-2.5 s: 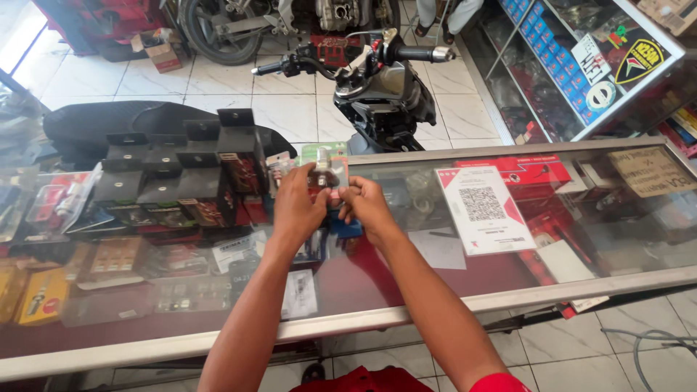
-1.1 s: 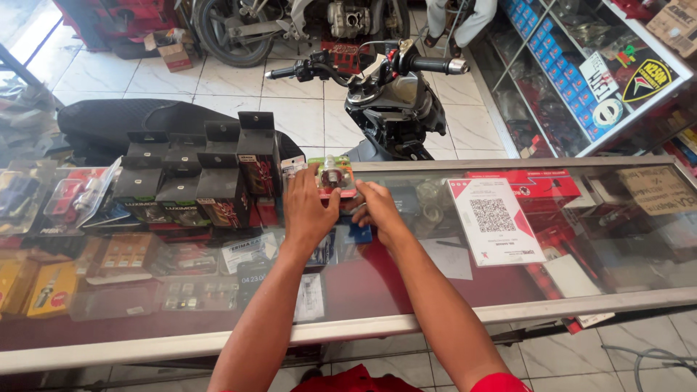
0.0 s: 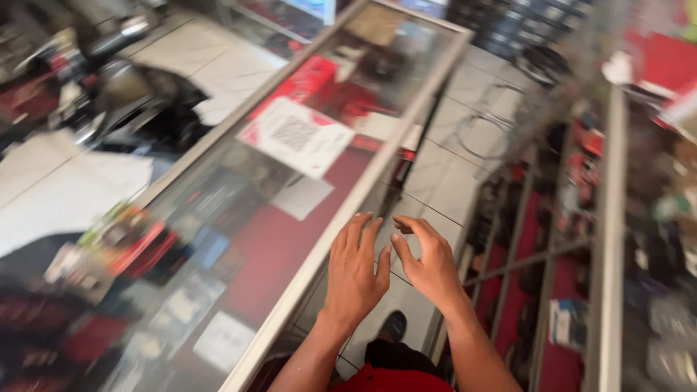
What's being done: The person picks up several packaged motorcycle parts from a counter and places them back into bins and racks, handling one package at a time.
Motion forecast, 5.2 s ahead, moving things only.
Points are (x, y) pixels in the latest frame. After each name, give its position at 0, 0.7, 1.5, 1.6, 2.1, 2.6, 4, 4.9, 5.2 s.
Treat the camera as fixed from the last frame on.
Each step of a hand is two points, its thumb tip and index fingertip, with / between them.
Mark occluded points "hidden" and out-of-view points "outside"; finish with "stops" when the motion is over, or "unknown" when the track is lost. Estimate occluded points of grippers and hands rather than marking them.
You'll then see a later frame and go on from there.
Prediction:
green and red LED bulb blister pack: hidden hidden outside outside outside outside outside (566, 182) (409, 172)
left hand: (384, 249)/(378, 219) (588, 249)/(602, 221) outside outside outside outside outside (550, 221)/(549, 190) (412, 208)/(406, 175)
right hand: (393, 236)/(395, 216) (600, 250)/(613, 234) outside outside outside outside outside (562, 217)/(569, 194) (420, 204)/(428, 179)

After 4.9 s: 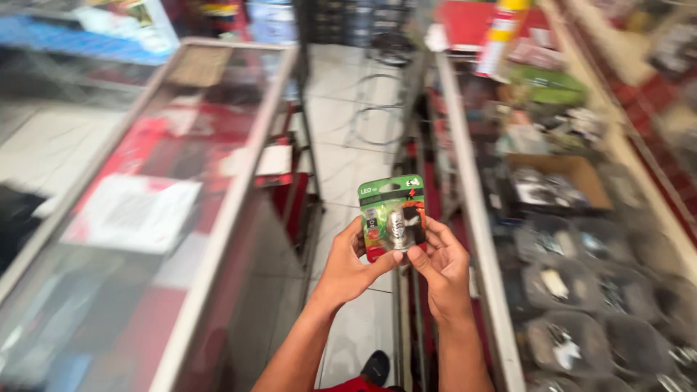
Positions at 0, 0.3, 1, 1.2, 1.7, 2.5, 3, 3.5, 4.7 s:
green and red LED bulb blister pack: (393, 219) (240, 261) (20, 370) outside outside outside outside outside outside
left hand: (399, 257)/(392, 223) (252, 297)/(241, 259) outside outside outside outside outside outside outside
right hand: (409, 249)/(416, 218) (265, 287)/(273, 251) (59, 353)/(55, 354) (36, 361)/(30, 363) (5, 375)/(4, 375) outside outside outside outside

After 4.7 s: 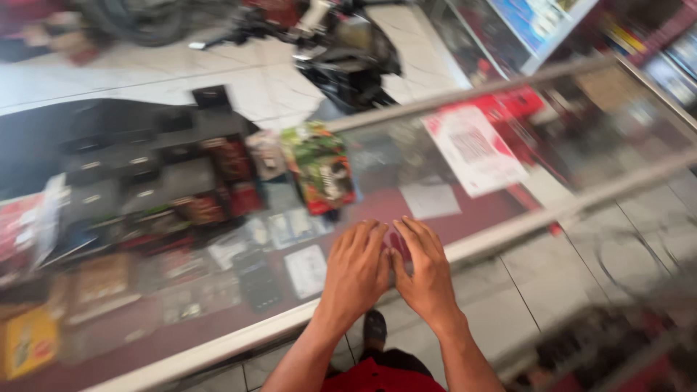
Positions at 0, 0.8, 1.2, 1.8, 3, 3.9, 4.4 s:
left hand: (383, 252)/(381, 223) (552, 305)/(569, 277) outside outside unknown
right hand: (394, 250)/(396, 221) (565, 309)/(582, 286) outside outside outside outside outside

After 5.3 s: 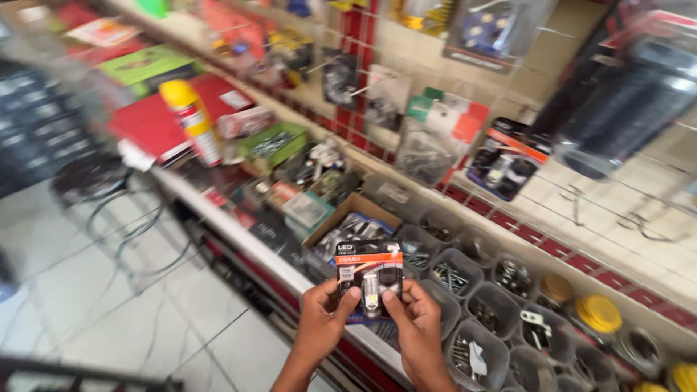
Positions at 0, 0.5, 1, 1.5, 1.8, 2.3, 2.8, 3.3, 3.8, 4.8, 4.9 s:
black and orange Osram LED bulb pack: (369, 281) (248, 391) outside hidden hidden hidden hidden hidden hidden hidden hidden
left hand: (359, 290)/(365, 281) outside/(252, 391) outside unknown
right hand: (387, 293)/(383, 287) (273, 388)/(269, 385) outside outside unknown

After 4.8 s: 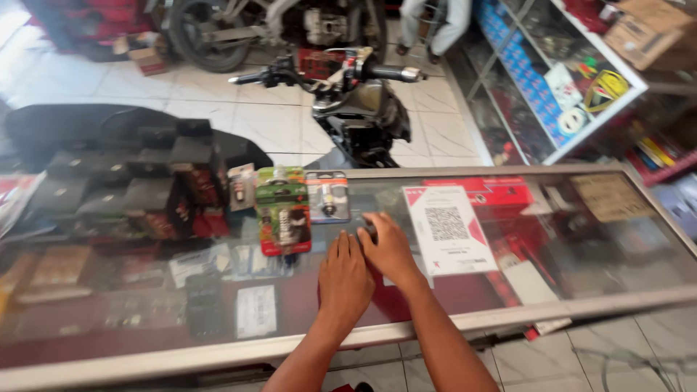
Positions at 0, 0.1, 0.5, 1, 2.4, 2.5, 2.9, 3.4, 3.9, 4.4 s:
left hand: (358, 269)/(351, 238) (374, 277)/(368, 247) (463, 350)/(480, 318) outside unknown
right hand: (361, 231)/(366, 217) (380, 249)/(383, 233) (484, 338)/(496, 320) outside unknown

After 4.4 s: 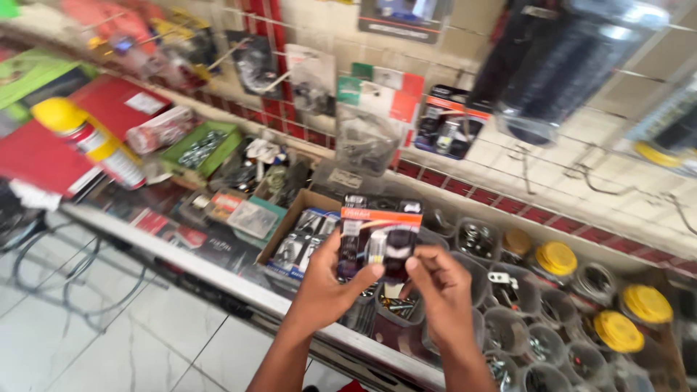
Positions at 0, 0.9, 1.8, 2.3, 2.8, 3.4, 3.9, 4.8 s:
black and orange Osram LED bulb pack: (379, 240) outside hidden hidden hidden hidden hidden hidden
left hand: (381, 266)/(376, 233) outside unknown
right hand: (411, 261)/(404, 254) outside unknown

